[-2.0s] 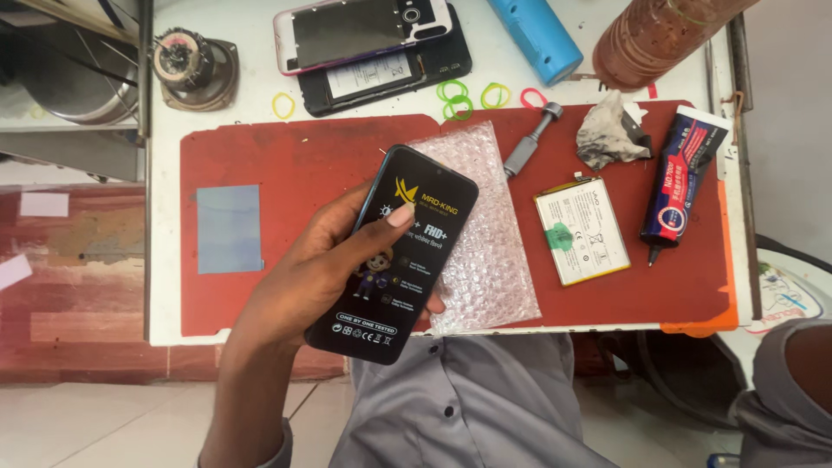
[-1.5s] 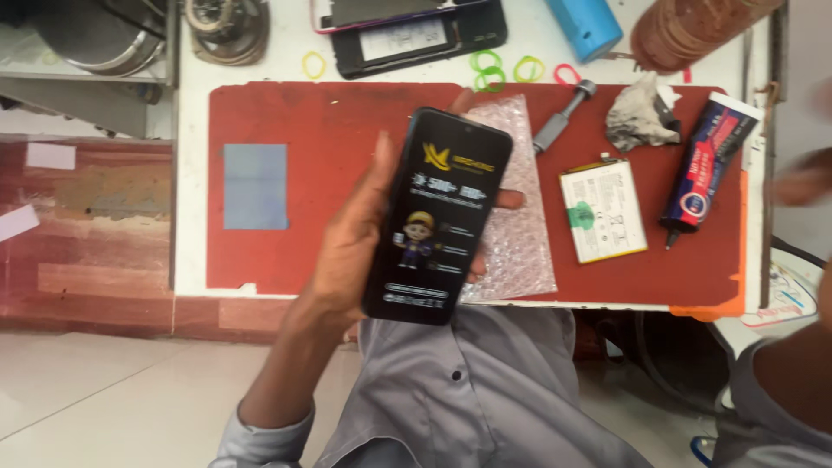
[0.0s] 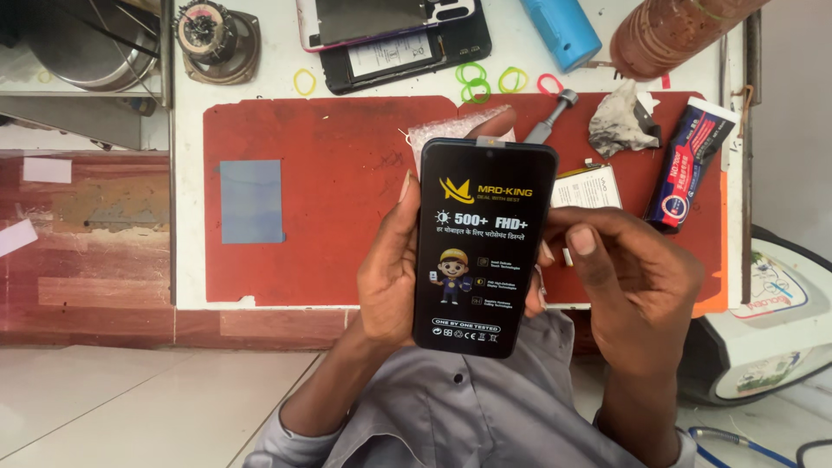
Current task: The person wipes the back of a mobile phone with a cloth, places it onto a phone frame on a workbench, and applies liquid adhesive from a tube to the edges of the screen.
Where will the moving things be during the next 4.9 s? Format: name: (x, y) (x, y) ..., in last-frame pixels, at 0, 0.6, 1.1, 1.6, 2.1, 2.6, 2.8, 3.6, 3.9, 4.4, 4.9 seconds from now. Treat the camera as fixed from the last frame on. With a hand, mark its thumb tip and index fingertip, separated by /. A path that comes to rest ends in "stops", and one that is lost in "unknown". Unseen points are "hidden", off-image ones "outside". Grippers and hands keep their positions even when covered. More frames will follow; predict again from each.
blue-edged smartphone: (485, 248) (490, 262) (479, 273) (480, 261) (481, 273) (473, 266) (468, 261) (422, 215) (415, 210) (373, 219) (390, 235)
printed clear screen film: (485, 248) (490, 262) (476, 273) (480, 261) (485, 276) (473, 266) (469, 265) (468, 322) (566, 371) (503, 226) (474, 210)
left hand: (400, 175)/(490, 142) (453, 196)/(530, 219) (450, 200)/(522, 214) (461, 219)/(491, 198) (492, 246)/(515, 214) (442, 206)/(506, 205) (436, 202)/(500, 200) (332, 166)/(449, 161) (330, 168)/(436, 157) (276, 192)/(372, 146) (303, 197)/(388, 160)
right hand: (579, 228)/(557, 221) (574, 251)/(571, 230) (586, 228)/(584, 206) (546, 243)/(546, 219) (525, 210)/(539, 181) (508, 188)/(525, 169) (504, 189)/(519, 172) (522, 363)/(543, 355) (661, 360)/(674, 350) (529, 117)/(528, 124) (477, 132)/(471, 122)

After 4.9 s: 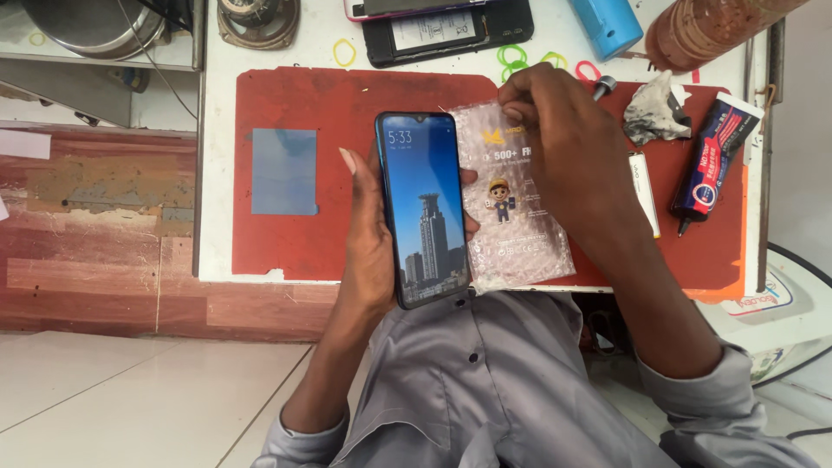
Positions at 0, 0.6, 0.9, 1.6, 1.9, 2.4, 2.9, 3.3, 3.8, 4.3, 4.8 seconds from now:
blue-edged smartphone: (424, 209) (424, 207) (425, 210) (424, 208) (418, 207) (423, 210) (389, 205) (427, 216) (397, 205) (417, 210) (419, 210)
printed clear screen film: (510, 190) (543, 182) (533, 186) (516, 204) (519, 200) (518, 201) (514, 204) (510, 206) (509, 174) (504, 148) (504, 148)
bubble wrap pouch: (507, 198) (507, 198) (507, 198) (507, 198) (520, 201) (517, 201) (503, 191) (508, 202) (496, 169) (460, 166) (460, 166)
left hand: (339, 161)/(424, 132) (339, 160)/(427, 133) (338, 160)/(429, 132) (348, 156)/(444, 148) (345, 154)/(448, 178) (346, 154)/(453, 162) (304, 162)/(405, 132) (342, 156)/(454, 155) (384, 176)/(422, 156) (412, 178)/(438, 155) (424, 178)/(439, 158)
right hand: (520, 108)/(517, 97) (547, 93)/(545, 89) (539, 105)/(535, 99) (514, 135)/(512, 120) (502, 129)/(510, 123) (481, 143)/(503, 87) (456, 211)/(476, 128) (497, 247)/(513, 172) (502, 184)/(566, 91) (698, 167)/(724, 156) (695, 173)/(746, 152)

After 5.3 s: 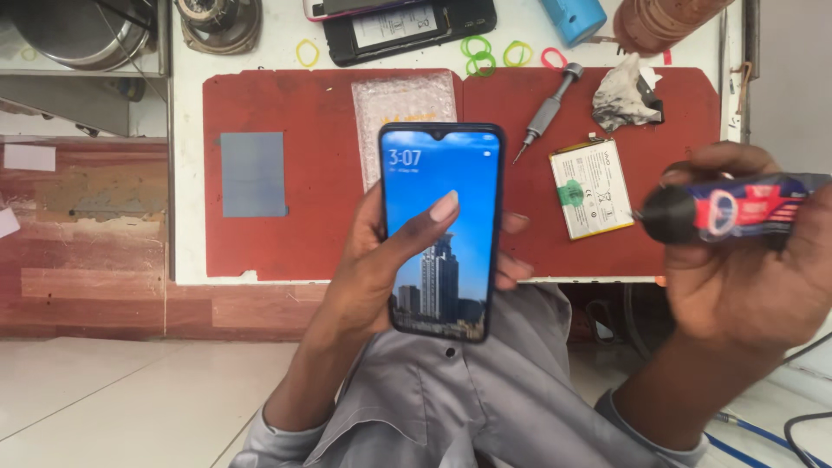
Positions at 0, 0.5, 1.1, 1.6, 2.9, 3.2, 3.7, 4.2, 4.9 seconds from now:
blue-edged smartphone: (441, 231) (437, 230) (438, 230) (456, 214) (483, 165) (467, 158) (465, 152) (450, 151) (447, 155)
blue and red adhesive tube: (747, 211) (717, 197) (697, 242) (662, 233) (740, 216) (664, 331) (644, 349) (646, 334) (621, 344)
left hand: (438, 200)/(469, 180) (346, 157)/(480, 168) (335, 154)/(441, 111) (356, 145)/(447, 107) (540, 239)/(512, 206) (528, 220)/(489, 189) (517, 227)/(458, 196) (505, 214)/(449, 205) (504, 218)/(447, 209)
right hand: outside/(729, 191) (802, 207)/(684, 192) (799, 284)/(694, 222) (758, 265)/(654, 218) (808, 312)/(758, 234) (734, 369)/(695, 282) (701, 379)/(669, 289) (704, 383)/(668, 291) (696, 387)/(656, 294)

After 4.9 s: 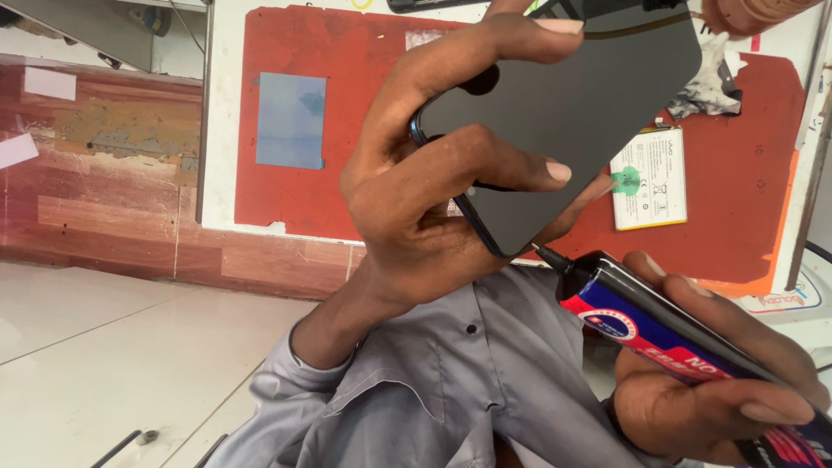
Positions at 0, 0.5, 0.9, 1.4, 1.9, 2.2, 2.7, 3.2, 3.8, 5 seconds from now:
blue and red adhesive tube: (682, 348) (682, 351) (682, 349) (682, 349) (681, 345) (680, 345) (686, 339) (687, 341) (700, 331) (703, 334)
left hand: (606, 192)/(549, 173) (603, 191)/(548, 176) (604, 194)/(550, 180) (603, 199)/(550, 181) (603, 196)/(549, 177) (601, 197)/(546, 178) (604, 201)/(548, 181) (606, 205)/(552, 180) (601, 211)/(555, 180) (601, 211)/(553, 185)
right hand: (772, 405)/(729, 302) (766, 403)/(705, 306) (765, 395)/(712, 306) (762, 400)/(717, 307) (768, 405)/(714, 304) (769, 406)/(708, 305) (780, 392)/(718, 298) (770, 386)/(771, 298) (792, 373)/(762, 291) (792, 380)/(758, 296)

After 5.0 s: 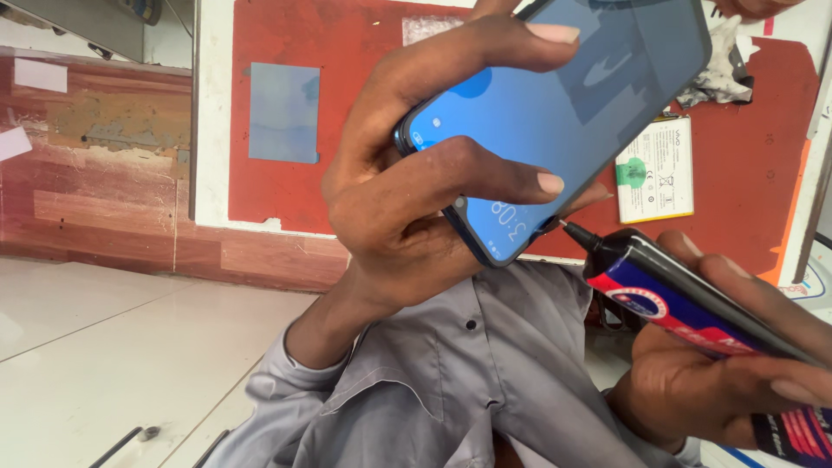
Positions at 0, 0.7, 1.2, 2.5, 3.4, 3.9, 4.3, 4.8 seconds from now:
blue-edged smartphone: (553, 118) (552, 121) (553, 122) (549, 127) (547, 129) (544, 129) stops
blue and red adhesive tube: (705, 328) (707, 326) (710, 326) (715, 320) (720, 316) (724, 312) (725, 315) (727, 309)
left hand: (598, 204)/(547, 178) (596, 212)/(549, 180) (599, 217)/(551, 179) (598, 218)/(541, 190) (594, 220)/(541, 189) (581, 223)/(536, 185) (587, 235)/(534, 187) (594, 239)/(530, 190)
right hand: (796, 374)/(761, 288) (805, 376)/(764, 289) (813, 381)/(765, 291) (821, 386)/(769, 292) (823, 383)/(768, 291) (829, 381)/(770, 292) outside/(771, 287) outside/(776, 285)

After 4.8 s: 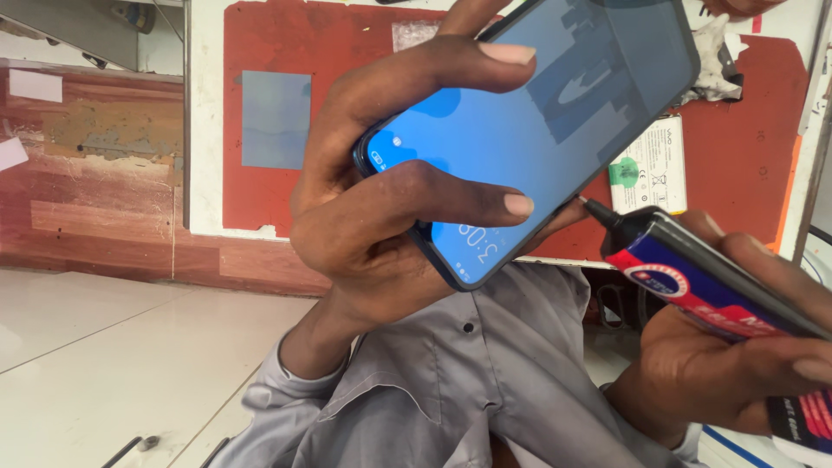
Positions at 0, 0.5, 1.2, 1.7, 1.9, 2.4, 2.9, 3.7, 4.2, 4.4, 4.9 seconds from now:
blue and red adhesive tube: (720, 306) (720, 303) (719, 303) (724, 295) (725, 297) (731, 284) (730, 291) (735, 279) (740, 274) (736, 282) (741, 270)
left hand: (582, 238)/(517, 191) (581, 227)/(516, 190) (580, 239)/(511, 195) (577, 239)/(505, 192) (574, 240)/(507, 200) (557, 232)/(506, 203) (561, 237)/(507, 206) (572, 246)/(505, 202) (580, 244)/(506, 204) (577, 248)/(507, 204) (569, 245)/(499, 209)
right hand: (828, 369)/(768, 282) outside/(773, 273) outside/(777, 268) outside/(779, 263) outside/(778, 262) outside/(784, 256) outside/(788, 254) outside/(794, 246) outside/(793, 242) stops

